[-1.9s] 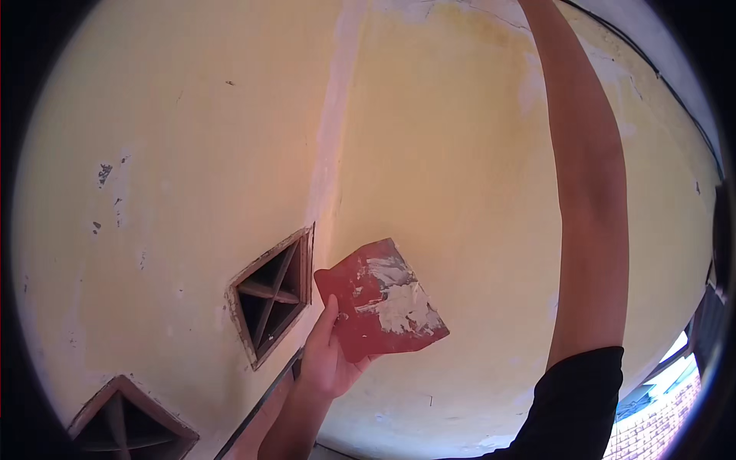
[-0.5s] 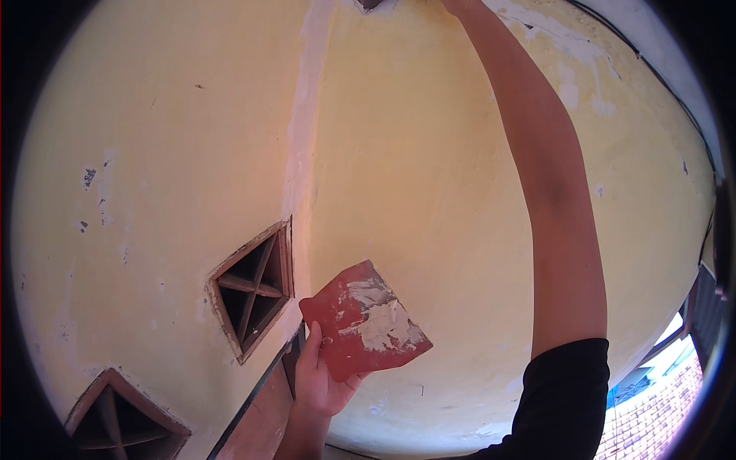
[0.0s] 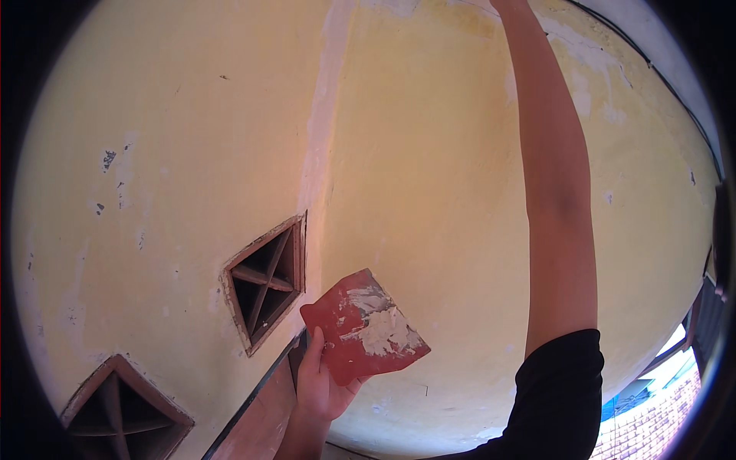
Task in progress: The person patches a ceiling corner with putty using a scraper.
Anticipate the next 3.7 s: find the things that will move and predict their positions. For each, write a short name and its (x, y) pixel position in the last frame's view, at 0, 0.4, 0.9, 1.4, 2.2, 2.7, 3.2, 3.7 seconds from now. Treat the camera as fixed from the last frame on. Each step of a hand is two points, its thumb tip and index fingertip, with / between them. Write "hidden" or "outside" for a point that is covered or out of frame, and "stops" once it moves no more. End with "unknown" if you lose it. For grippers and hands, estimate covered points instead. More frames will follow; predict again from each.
red plastic putty spreader: (362, 328) (362, 324) (347, 331) (329, 338) (345, 346) (348, 370) (344, 380) (339, 389)

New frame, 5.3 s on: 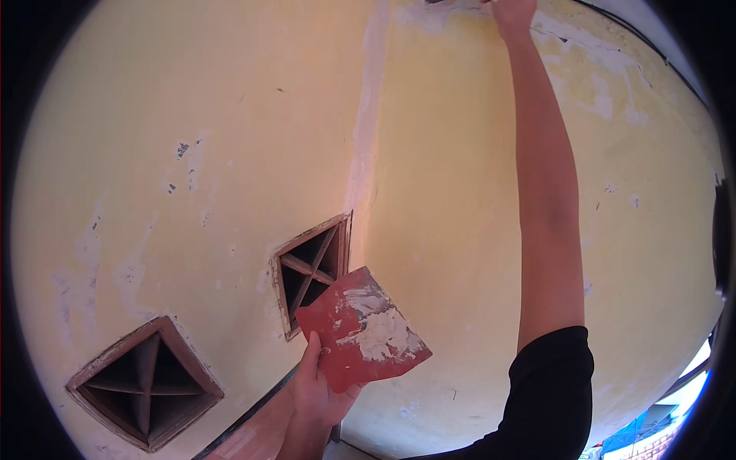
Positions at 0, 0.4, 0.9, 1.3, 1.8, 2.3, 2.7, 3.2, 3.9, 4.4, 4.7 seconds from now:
red plastic putty spreader: (361, 330) (372, 307) (400, 311) (455, 262) (444, 254) (415, 259) (382, 276) (369, 293) (347, 290) (331, 306) (322, 298)
yellow-handled metal putty knife: (439, 1) (508, 8) (523, 83) (510, 138) (471, 193) (445, 216) (417, 235) (405, 246) (406, 221) (461, 100) (428, 18)
left hand: (312, 335)/(349, 319) (328, 309)/(362, 297) (365, 315)/(391, 302) (432, 271)/(447, 256) (425, 264)/(438, 248) (405, 275)/(415, 257) (375, 292)/(387, 275) (361, 316)/(372, 293) (337, 317)/(347, 289) (319, 338)/(338, 302) (303, 336)/(330, 301)
right hand: outside outside (543, 60)/(549, 51) (522, 111)/(524, 97) (473, 175)/(472, 158) (456, 209)/(455, 191) (430, 225)/(432, 215) (418, 241)/(425, 229) (424, 214)/(429, 204) (468, 107)/(483, 113) (441, 22)/(466, 24)

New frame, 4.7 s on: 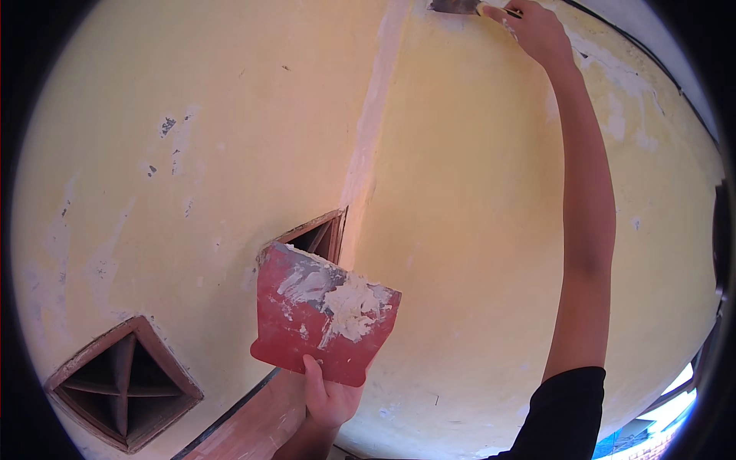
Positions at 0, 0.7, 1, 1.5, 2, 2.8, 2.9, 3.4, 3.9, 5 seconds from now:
red plastic putty spreader: (324, 314) (336, 294) (341, 307) (354, 309) (337, 309) (377, 328) (374, 328) (383, 348) (444, 369) hidden
yellow-handled metal putty knife: (474, 7) (488, 11) (432, 3) hidden hidden hidden hidden outside hidden outside
left hand: (301, 358)/(334, 317) (308, 331)/(343, 292) (312, 342)/(345, 302) (325, 339)/(357, 307) (306, 335)/(339, 305) (346, 353)/(384, 330) (345, 353)/(383, 331) (352, 377)/(387, 347) (413, 400)/(446, 371) unknown
right hand: (489, 13)/(513, 21) outside/(539, 2) (465, 0)/(490, 1) outside outside outside outside outside outside outside

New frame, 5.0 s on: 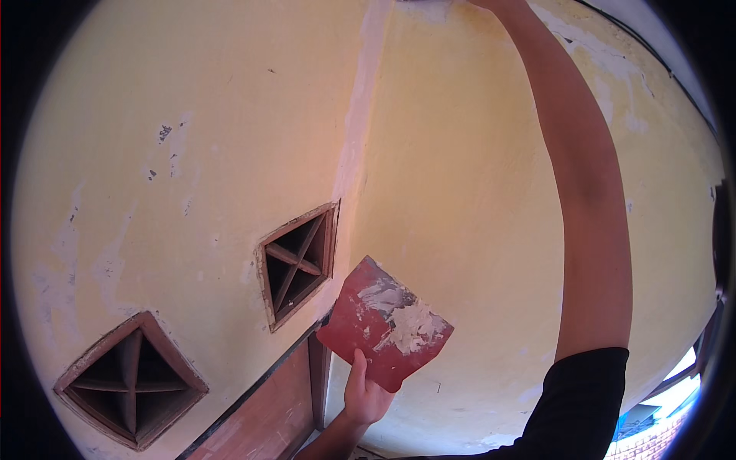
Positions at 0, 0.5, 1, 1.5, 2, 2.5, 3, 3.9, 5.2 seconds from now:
red plastic putty spreader: hidden (410, 324) (437, 318) (435, 302) (406, 316) (388, 305) (388, 308) (407, 278) (375, 325)
yellow-handled metal putty knife: (412, 1) (449, 10) (493, 19) (493, 18) (493, 17) (493, 16) (513, 21) (546, 30) (515, 311)
right hand: outside (463, 8)/(483, 9) (525, 13)/(546, 19) (487, 6)/(508, 5) outside outside outside (543, 22)/(576, 40) (518, 318)/(527, 332)

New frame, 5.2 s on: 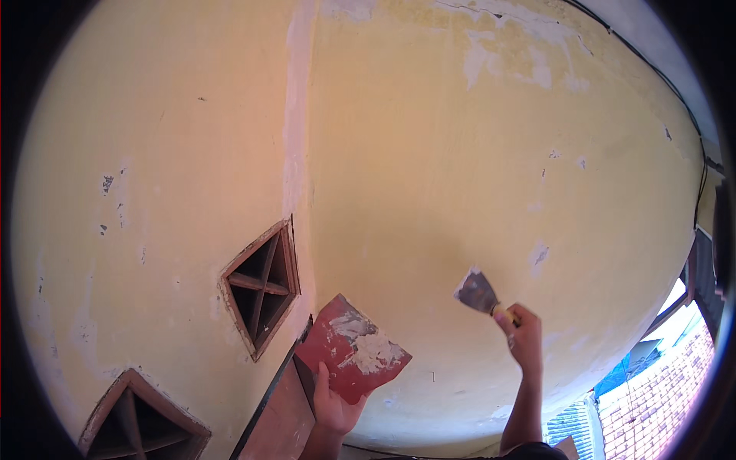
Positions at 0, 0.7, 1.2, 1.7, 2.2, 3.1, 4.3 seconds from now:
red plastic putty spreader: (351, 348) (438, 341) (461, 307) (491, 265) (447, 234) (373, 227) (366, 237)
yellow-handled metal putty knife: (492, 306) (474, 340) (518, 286) (558, 123) (490, 44) (439, 40) (431, 52)
left hand: (323, 362)/(347, 343) (420, 349)/(433, 336) (446, 316)/(457, 303) (473, 272)/(487, 258) (414, 243)/(446, 229) (337, 227)/(377, 217) (324, 238)/(372, 225)
right hand: (497, 313)/(509, 324) (482, 340)/(474, 359) (524, 296)/(524, 291) (566, 132)/(567, 124) (496, 36)/(497, 37) (453, 41)/(455, 35) (442, 55)/(450, 52)

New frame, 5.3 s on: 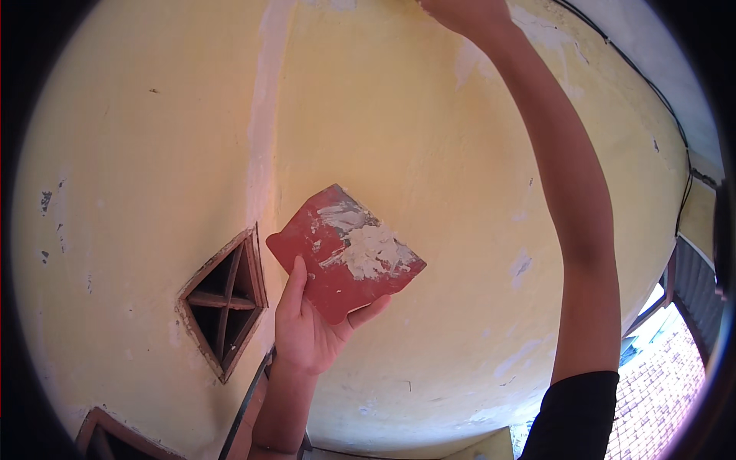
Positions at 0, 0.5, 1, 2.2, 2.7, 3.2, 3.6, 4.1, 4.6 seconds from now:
red plastic putty spreader: (343, 253) (301, 291) (297, 389) (368, 395) (406, 379) (408, 387) (394, 396) (387, 414) (370, 416)
yellow-handled metal putty knife: (421, 2) (465, 75) (417, 384) (426, 384) (456, 367) (449, 366) (448, 382) (436, 405) (423, 411)
left hand: (290, 260)/(337, 240) (255, 305)/(297, 283) (265, 394)/(296, 382) (357, 404)/(363, 394) (395, 390)/(399, 381) (406, 394)/(403, 389) (388, 406)/(390, 396) (379, 424)/(383, 413) (365, 429)/(368, 414)
right hand: outside (485, 89)/(482, 78) (420, 391)/(411, 379) (430, 395)/(424, 379) (466, 377)/(456, 363) (459, 374)/(449, 362) (457, 388)/(446, 378) (446, 410)/(437, 400) (433, 414)/(424, 404)

